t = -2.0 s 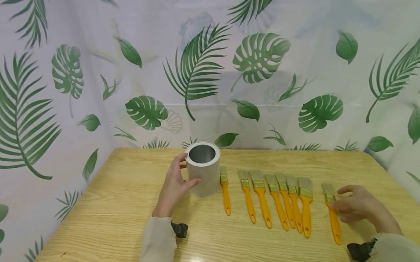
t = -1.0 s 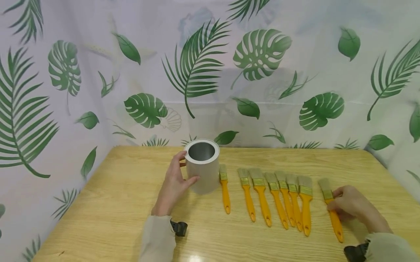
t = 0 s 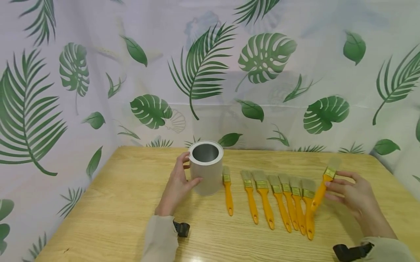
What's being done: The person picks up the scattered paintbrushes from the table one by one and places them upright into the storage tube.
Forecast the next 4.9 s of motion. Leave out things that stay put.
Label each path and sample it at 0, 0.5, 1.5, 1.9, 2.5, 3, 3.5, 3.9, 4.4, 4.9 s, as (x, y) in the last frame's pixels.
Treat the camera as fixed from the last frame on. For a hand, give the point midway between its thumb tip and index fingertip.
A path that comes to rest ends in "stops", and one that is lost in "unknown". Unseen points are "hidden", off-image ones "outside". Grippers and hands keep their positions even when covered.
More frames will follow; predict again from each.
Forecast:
narrow paintbrush with orange handle: (324, 186) (316, 178) (302, 157) (290, 151) (272, 146) (258, 139) (239, 137) (226, 136) (203, 154) (203, 154)
right hand: (324, 174) (317, 167) (308, 150) (299, 145) (282, 142) (269, 136) (250, 134) (235, 135) (227, 140) (247, 146)

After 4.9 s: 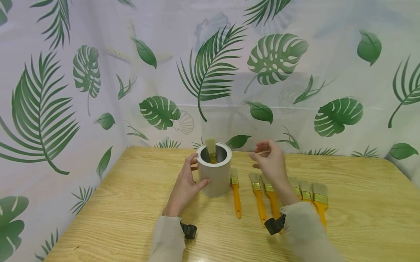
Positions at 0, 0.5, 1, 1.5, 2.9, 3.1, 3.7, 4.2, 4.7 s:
wide paintbrush with orange handle: (321, 210) (321, 210) (321, 210) (321, 210) (321, 210) (326, 213) (328, 209) (329, 205) (327, 196)
right hand: (256, 148) (275, 155) (288, 159) (306, 167) (320, 196) (318, 198) (320, 196) (323, 190) (324, 184)

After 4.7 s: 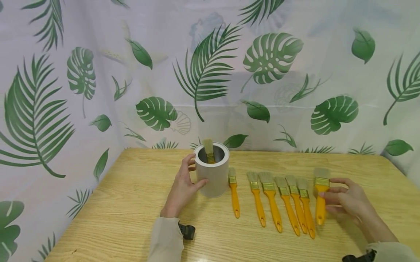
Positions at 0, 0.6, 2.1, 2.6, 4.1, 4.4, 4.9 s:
wide paintbrush with orange handle: (321, 195) (317, 180) (292, 153) (275, 144) (214, 154) stops
right hand: (321, 182) (317, 170) (297, 149) (282, 141) (233, 139) (244, 141) (260, 147)

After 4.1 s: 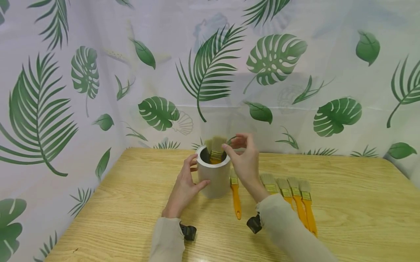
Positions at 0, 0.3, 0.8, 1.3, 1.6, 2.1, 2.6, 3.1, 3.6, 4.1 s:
narrow paintbrush with orange handle: (308, 208) (308, 208) (308, 208) (308, 208) (308, 208) (308, 208) (308, 208) (308, 208) (317, 206) (320, 204)
right hand: (235, 140) (246, 142) (263, 148) (278, 156) (287, 160) (303, 168) (311, 176) (311, 186) (309, 197) (310, 194)

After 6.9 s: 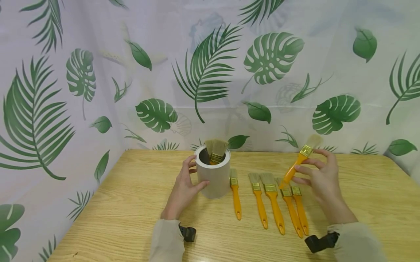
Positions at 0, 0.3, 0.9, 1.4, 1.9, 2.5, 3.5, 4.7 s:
narrow paintbrush with orange handle: (300, 161) (294, 157) (279, 145) (263, 139) (247, 138) (214, 150) (200, 153) (200, 153)
right hand: (303, 155) (298, 152) (285, 142) (271, 136) (254, 137) (226, 141) (269, 146) (302, 169)

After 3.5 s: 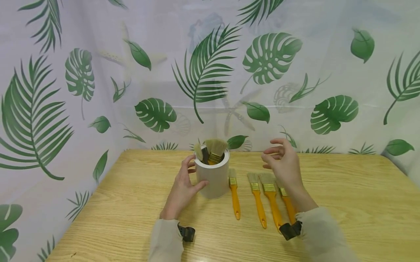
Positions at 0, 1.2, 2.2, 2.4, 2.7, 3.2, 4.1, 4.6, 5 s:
narrow paintbrush with orange handle: (297, 204) (297, 204) (297, 204) (297, 204) (297, 205) (300, 203) (296, 190) (292, 175) (289, 171)
right hand: (267, 146) (300, 168) (302, 186) (299, 190) (297, 193) (298, 189) (297, 175) (294, 166) (292, 163)

